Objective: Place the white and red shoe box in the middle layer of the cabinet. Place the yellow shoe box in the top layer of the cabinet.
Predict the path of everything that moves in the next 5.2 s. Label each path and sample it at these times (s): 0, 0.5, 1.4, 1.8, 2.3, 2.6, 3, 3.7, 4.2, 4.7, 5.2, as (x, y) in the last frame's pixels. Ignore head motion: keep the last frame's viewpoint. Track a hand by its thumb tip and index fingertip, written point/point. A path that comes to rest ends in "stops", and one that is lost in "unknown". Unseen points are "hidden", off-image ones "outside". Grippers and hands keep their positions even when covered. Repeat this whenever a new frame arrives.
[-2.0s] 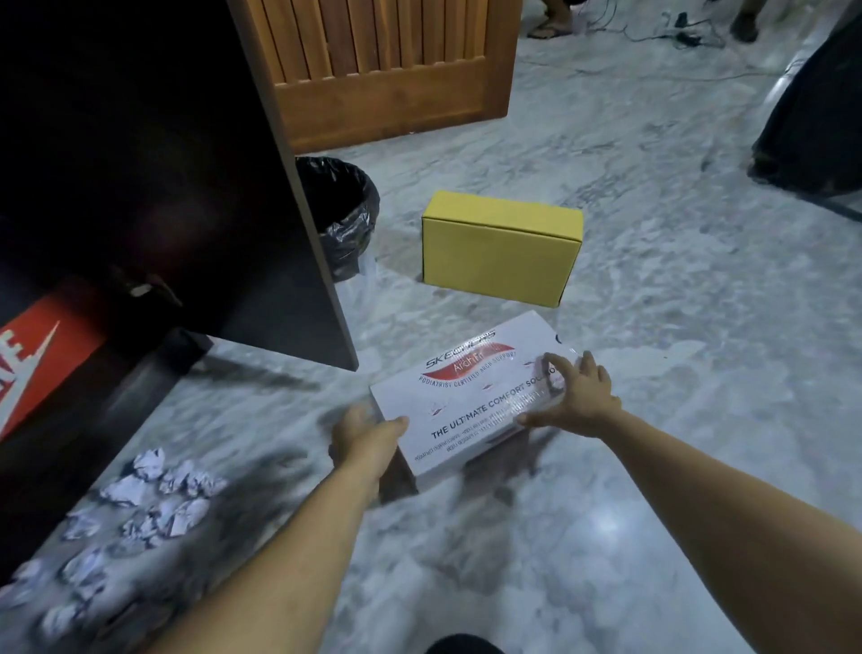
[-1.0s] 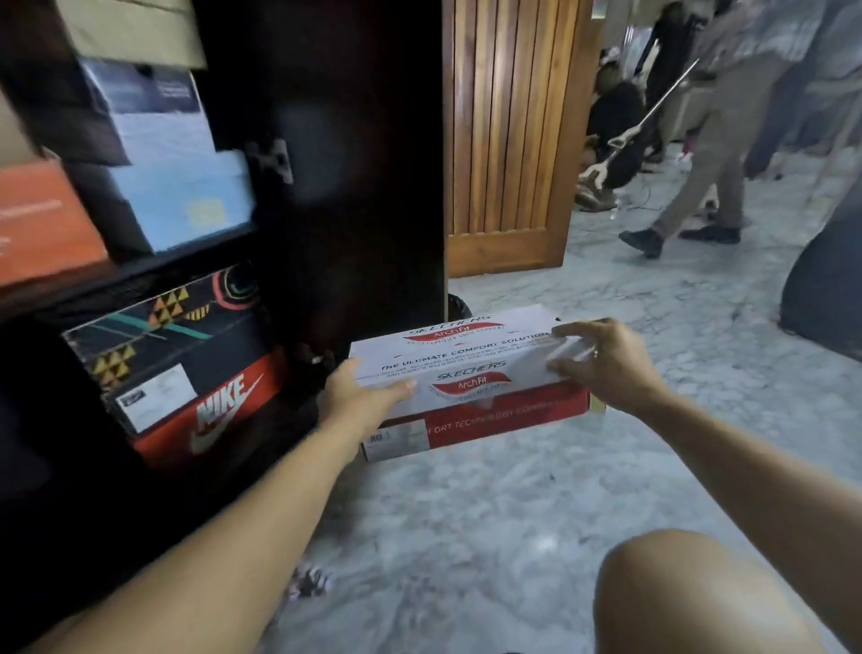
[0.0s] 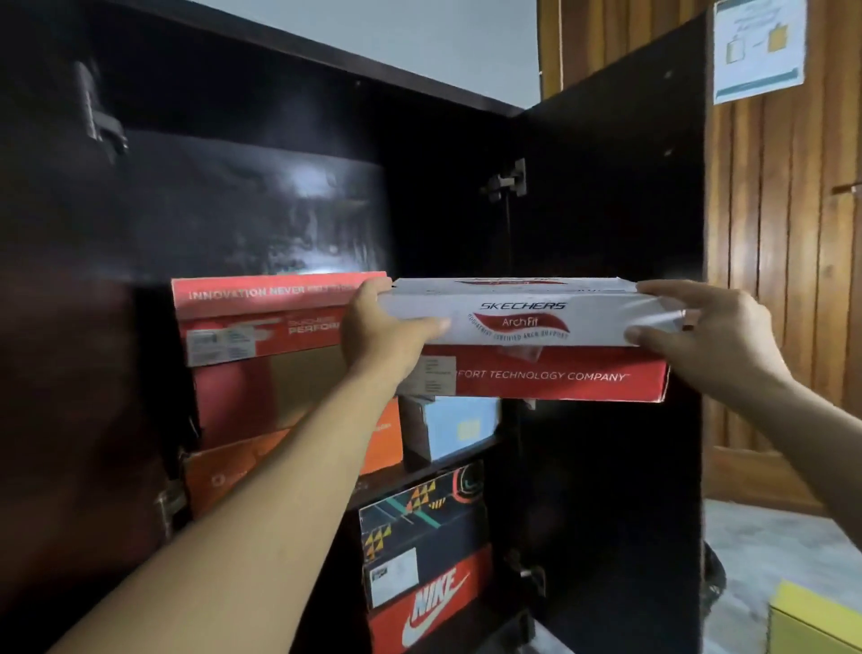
white and red Skechers shoe box: (525, 338) (422, 222) (289, 229) (285, 228) (295, 228) stops
yellow shoe box: (815, 624) (815, 624) (815, 624) (815, 624) (815, 624) (815, 624) (815, 624) (815, 624) outside outside outside
left hand: (445, 315)/(393, 280) (350, 203)/(294, 172) (229, 235)/(173, 176) (244, 255)/(185, 189) (424, 330)/(409, 316) (561, 428)/(538, 409) (781, 632)/(751, 599) outside/(845, 642) outside/(841, 633) outside outside
right hand: (627, 327)/(644, 280) (506, 217)/(516, 177) (359, 223)/(364, 197) (360, 225)/(366, 195) (457, 285)/(463, 270) (616, 388)/(615, 370) outside outside outside outside outside

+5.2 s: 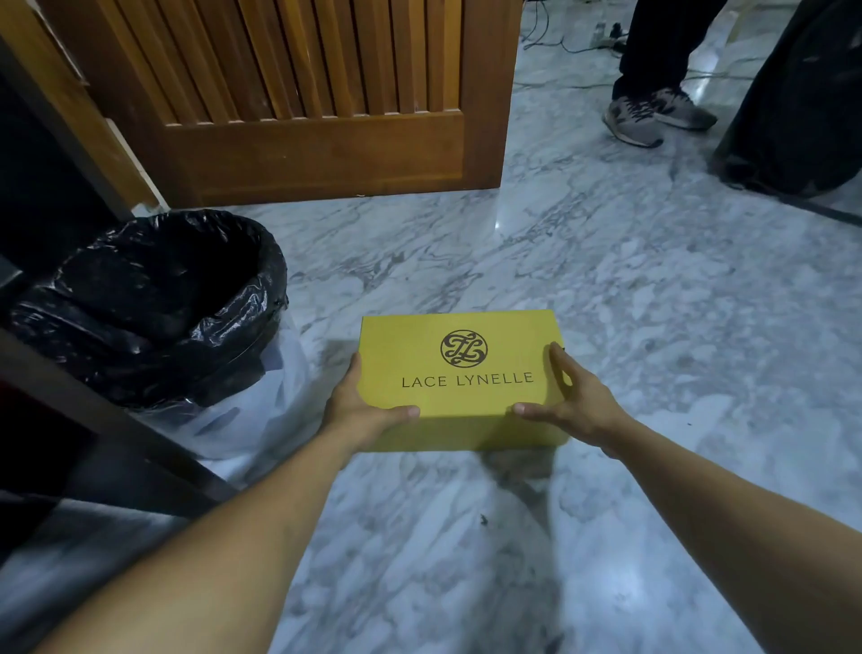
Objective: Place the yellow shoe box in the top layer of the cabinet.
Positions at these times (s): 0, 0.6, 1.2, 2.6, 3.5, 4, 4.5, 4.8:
yellow shoe box: (462, 379) (508, 380) hidden hidden hidden hidden hidden hidden
left hand: (425, 412)/(376, 357) (446, 442)/(379, 357) unknown
right hand: (514, 410)/(552, 346) (595, 431)/(632, 315) unknown

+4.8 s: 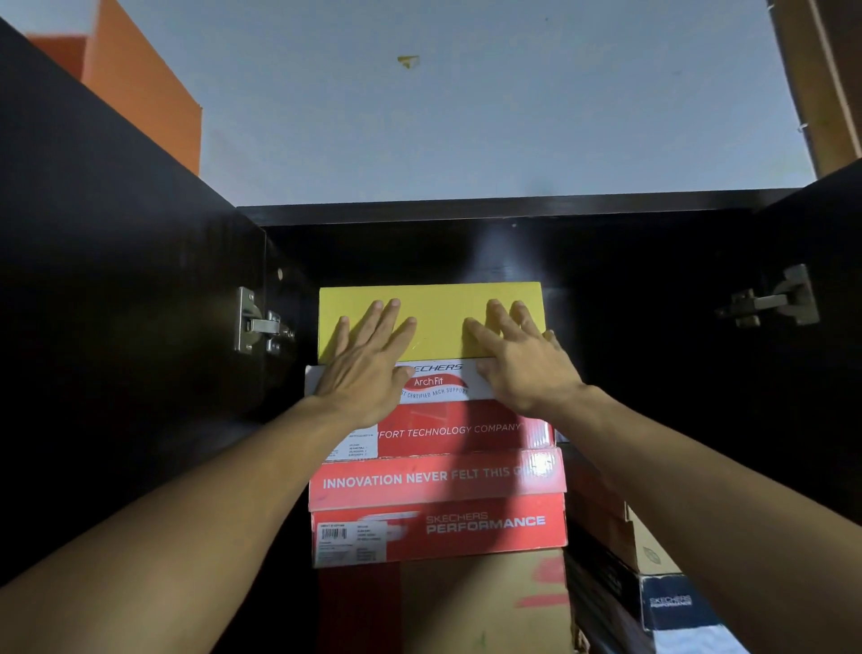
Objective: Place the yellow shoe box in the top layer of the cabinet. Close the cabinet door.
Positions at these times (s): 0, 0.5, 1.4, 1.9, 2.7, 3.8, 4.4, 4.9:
yellow shoe box: (431, 322) (427, 323) (396, 331) stops
dark cabinet door: (824, 378) (824, 378) (824, 378) (824, 378) outside outside outside outside
left hand: (409, 362)/(410, 309) (419, 376)/(407, 316) outside unknown
right hand: (481, 359)/(472, 314) (486, 373)/(471, 329) outside unknown

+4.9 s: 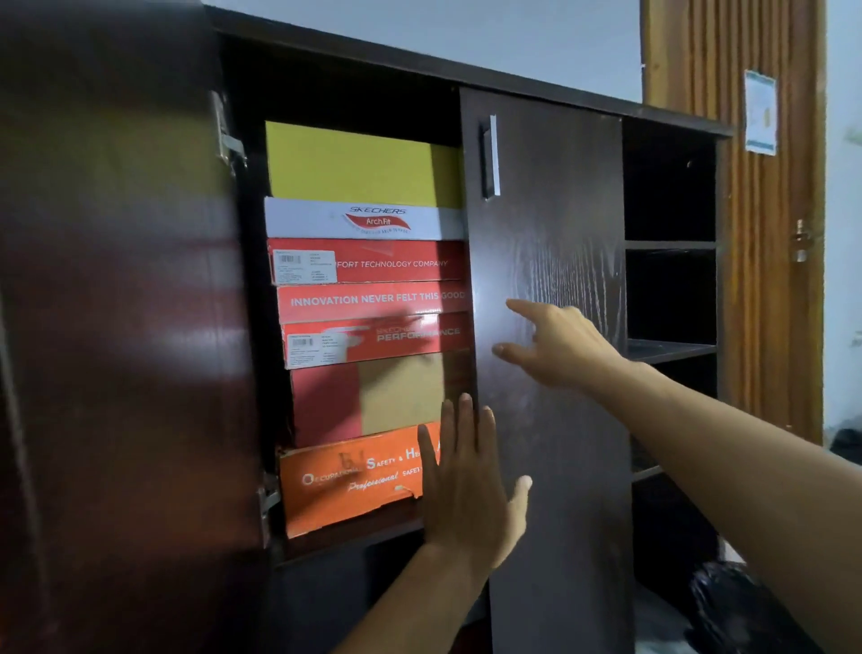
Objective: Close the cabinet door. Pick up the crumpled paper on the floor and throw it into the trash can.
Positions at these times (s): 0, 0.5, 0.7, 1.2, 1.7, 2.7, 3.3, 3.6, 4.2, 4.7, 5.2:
dark cabinet door: (121, 351) (121, 351) (270, 338) (321, 354) (388, 364) (363, 349) (347, 351) outside stops
trash can with black liner: (748, 614) (748, 614) (748, 614) (748, 614) (748, 614) (748, 614) (748, 614) (748, 614) (748, 614) (748, 614) outside
left hand: (528, 486)/(483, 415) (297, 444)/(232, 294) outside (151, 389)/(145, 282) (465, 517)/(405, 378) (426, 468)/(418, 375) (390, 467)/(398, 381) (444, 502)/(438, 426) outside/(631, 580) outside/(736, 628) outside
right hand: (493, 345)/(510, 297) (306, 176)/(355, 120) (20, 21)/outside (65, 150)/outside (480, 397)/(477, 263) (463, 366)/(468, 296) (444, 408)/(448, 332) (487, 462)/(486, 388) (737, 653)/(733, 586) outside outside

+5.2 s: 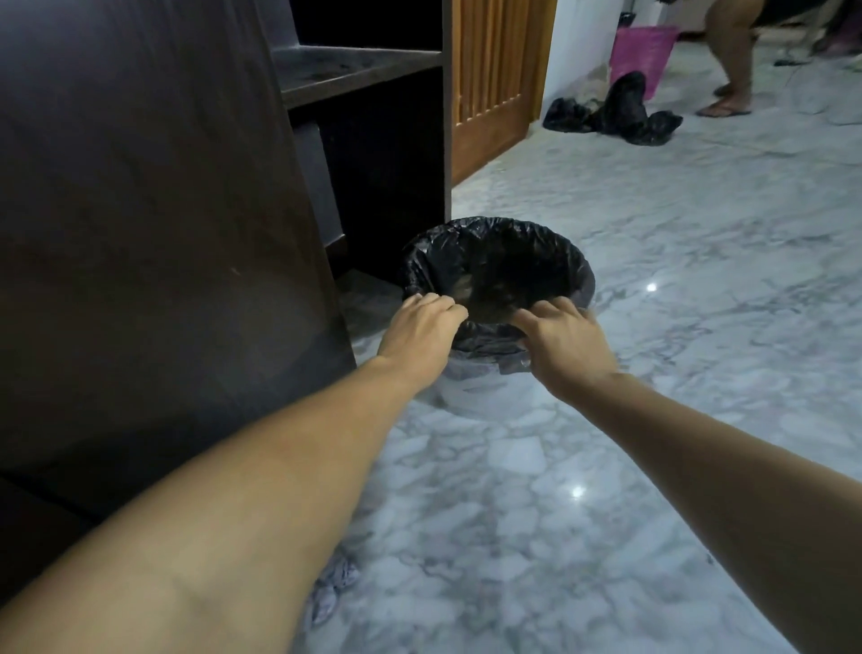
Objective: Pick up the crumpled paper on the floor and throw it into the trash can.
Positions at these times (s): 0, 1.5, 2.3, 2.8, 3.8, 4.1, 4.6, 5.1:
trash can with black liner: (497, 307) (465, 368) stops
handful of crumpled paper: hidden outside outside outside (195, 506) (372, 353) hidden hidden
handful of crumpled paper: hidden outside outside outside (281, 415) (445, 340) hidden hidden
left hand: (434, 335)/(457, 318) outside/(104, 598) outside outside (238, 484)/(242, 466) (395, 363)/(380, 333) (381, 410)/(336, 317) outside/(122, 650)
right hand: (524, 338)/(512, 317) outside/(294, 573) outside outside (318, 427)/(323, 401) (476, 367)/(458, 334) (434, 376)/(414, 348) outside/(253, 582)

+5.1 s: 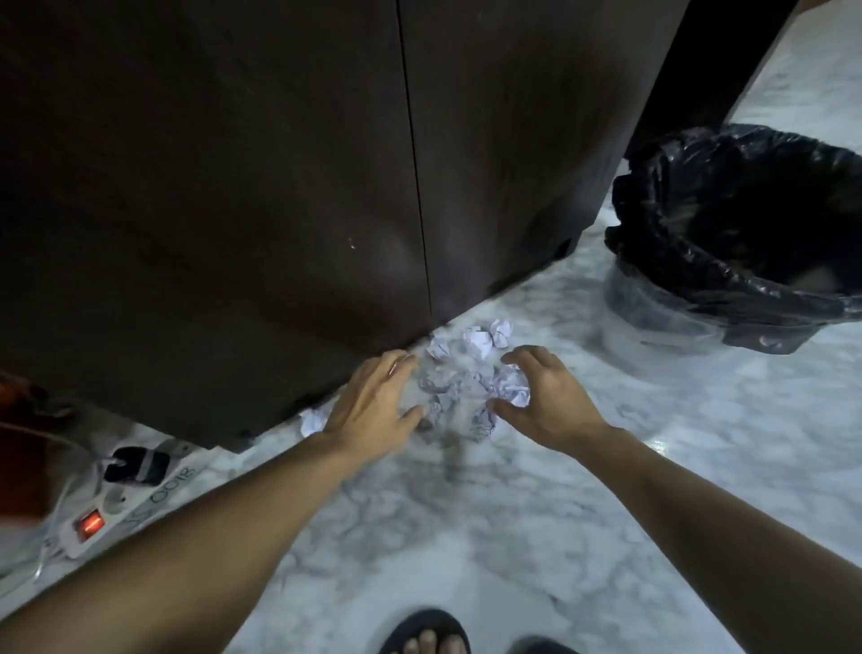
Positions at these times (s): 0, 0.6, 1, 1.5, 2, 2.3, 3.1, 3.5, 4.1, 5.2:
handful of crumpled paper: (317, 421) (357, 402) (393, 396) (394, 377) (404, 380) (445, 326) (776, 186) hidden hidden hidden
handful of crumpled paper: (509, 388) (500, 404) (496, 414) (507, 421) (519, 416) (543, 349) (748, 270) hidden hidden hidden
left hand: (424, 405)/(412, 362) (414, 427)/(348, 390) (414, 422)/(397, 393) (427, 422)/(393, 358) (406, 401)/(408, 380) (446, 351)/(451, 324) (772, 215)/(764, 162) (627, 248)/(609, 203) (497, 430)/(444, 353) (452, 384)/(459, 351)
right hand: (489, 403)/(504, 356) (476, 448)/(492, 376) (487, 439)/(486, 403) (506, 434)/(498, 414) (524, 428)/(507, 408) (527, 366)/(521, 337) (828, 226)/outside (735, 236)/(751, 189) (510, 390)/(519, 335) (477, 396)/(475, 340)

